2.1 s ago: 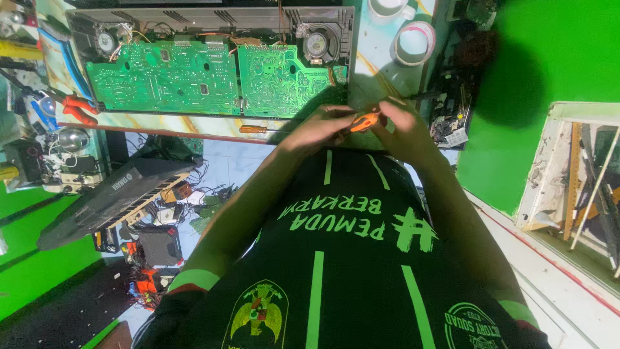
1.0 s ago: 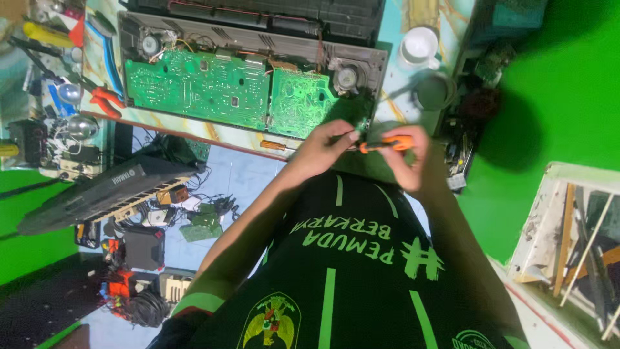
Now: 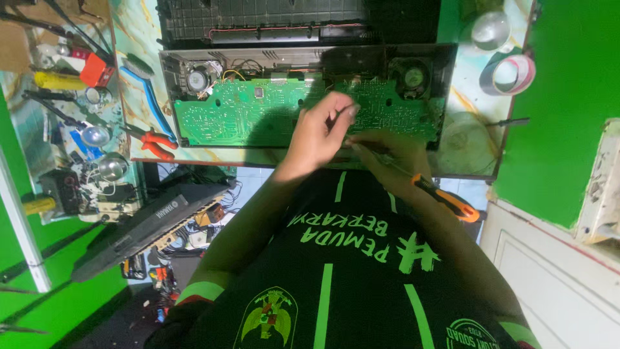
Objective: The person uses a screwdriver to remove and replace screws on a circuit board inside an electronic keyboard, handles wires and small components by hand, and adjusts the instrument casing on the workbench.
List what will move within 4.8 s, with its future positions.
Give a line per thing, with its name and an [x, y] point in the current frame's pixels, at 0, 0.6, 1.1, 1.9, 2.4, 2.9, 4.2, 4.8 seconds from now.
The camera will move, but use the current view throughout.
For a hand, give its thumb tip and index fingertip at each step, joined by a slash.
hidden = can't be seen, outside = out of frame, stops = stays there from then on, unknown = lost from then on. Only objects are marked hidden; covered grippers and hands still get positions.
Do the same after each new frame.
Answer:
long screwdriver with orange and black handle: [418, 181] [449, 182] [453, 178] [457, 184] [454, 188] [451, 183] [458, 166] [465, 176]
left hand: [347, 111]/[348, 108] [322, 95]/[329, 97] [326, 104]/[330, 101] [328, 114]/[331, 115] [330, 118]/[336, 114] [333, 120]/[341, 121] [338, 148]/[341, 148] [357, 136]/[361, 135]
right hand: [358, 147]/[356, 135] [386, 142]/[390, 134] [390, 139]/[393, 133] [391, 148]/[393, 136] [392, 151]/[392, 140] [394, 154]/[393, 141] [389, 157]/[384, 152] [393, 148]/[387, 143]

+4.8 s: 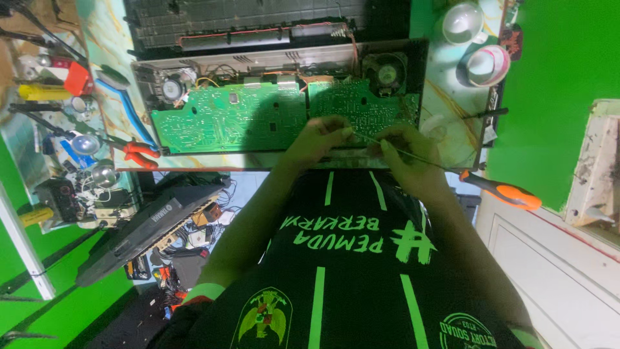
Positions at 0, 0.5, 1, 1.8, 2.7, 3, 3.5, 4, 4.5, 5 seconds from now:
long screwdriver with orange and black handle: [457, 173] [461, 168] [457, 164] [428, 156] [422, 149] [422, 147] stops
left hand: [349, 134]/[353, 133] [354, 131]/[358, 124] [348, 121]/[351, 104] [354, 117]/[361, 99] stops
right hand: [384, 146]/[379, 141] [385, 141]/[385, 135] [386, 134]/[387, 127] [383, 117]/[386, 109] [379, 112]/[383, 109] stops

